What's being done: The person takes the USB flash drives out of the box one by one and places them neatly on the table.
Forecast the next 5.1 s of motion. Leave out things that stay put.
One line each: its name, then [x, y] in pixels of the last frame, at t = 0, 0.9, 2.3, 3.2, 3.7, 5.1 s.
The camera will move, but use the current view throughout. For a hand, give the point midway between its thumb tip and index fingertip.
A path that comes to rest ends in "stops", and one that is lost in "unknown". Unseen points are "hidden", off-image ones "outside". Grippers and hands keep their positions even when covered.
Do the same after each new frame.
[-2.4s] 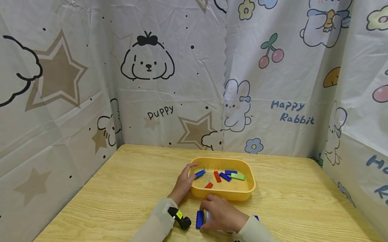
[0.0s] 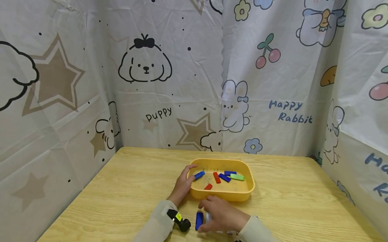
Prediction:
green USB flash drive: [237, 177] hidden [235, 179] [234, 184] [234, 182] [230, 181]
right hand: [194, 215] [222, 179] [228, 180] [229, 184] [228, 185] [224, 181]

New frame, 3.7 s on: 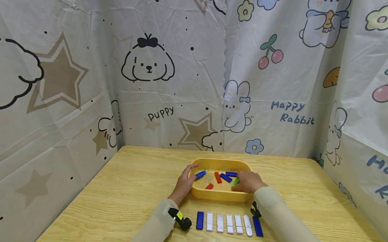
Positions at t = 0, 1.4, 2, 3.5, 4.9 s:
green USB flash drive: [235, 182] [231, 181] [229, 210] [230, 241] [230, 240]
right hand: [229, 184] [225, 181] [222, 210] [225, 241] [223, 237]

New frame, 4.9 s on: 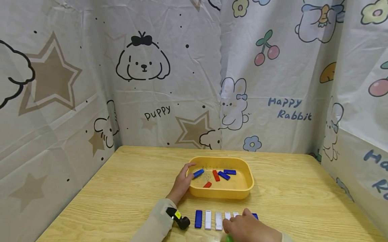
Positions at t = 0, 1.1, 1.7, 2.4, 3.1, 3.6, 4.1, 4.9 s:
red USB flash drive: [207, 185] [207, 185] [206, 186] [207, 185] [206, 182] [209, 181] [209, 182] [210, 177]
right hand: [221, 236] [204, 179] [201, 182] [201, 183] [203, 180] stops

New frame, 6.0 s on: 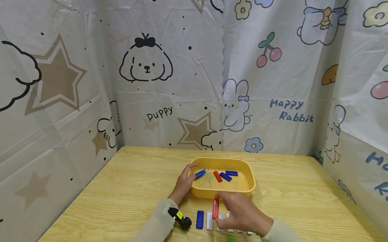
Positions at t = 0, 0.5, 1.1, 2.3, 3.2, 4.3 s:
red USB flash drive: [216, 208] [219, 232] [220, 238] stops
right hand: [210, 207] [210, 230] [214, 238] [214, 239] [219, 212] [215, 174]

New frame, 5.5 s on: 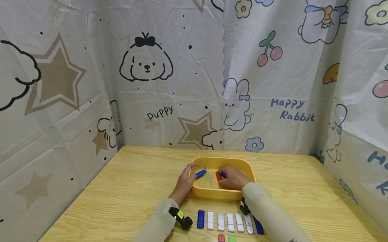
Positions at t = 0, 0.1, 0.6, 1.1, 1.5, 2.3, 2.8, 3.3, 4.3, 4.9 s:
red USB flash drive: [218, 176] [219, 177] [220, 178] [220, 177] [220, 174] [226, 180] [230, 199] [237, 221] [243, 239] [242, 239]
right hand: [213, 175] [213, 176] [213, 178] [213, 180] [213, 176] [220, 180] [223, 198] [229, 219] [234, 240] [235, 240]

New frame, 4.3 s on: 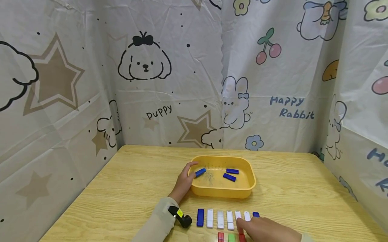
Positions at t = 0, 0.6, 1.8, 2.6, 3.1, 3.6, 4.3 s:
right hand: [233, 238] [234, 238] [233, 237] [231, 188] [227, 172] [224, 172] [223, 176]

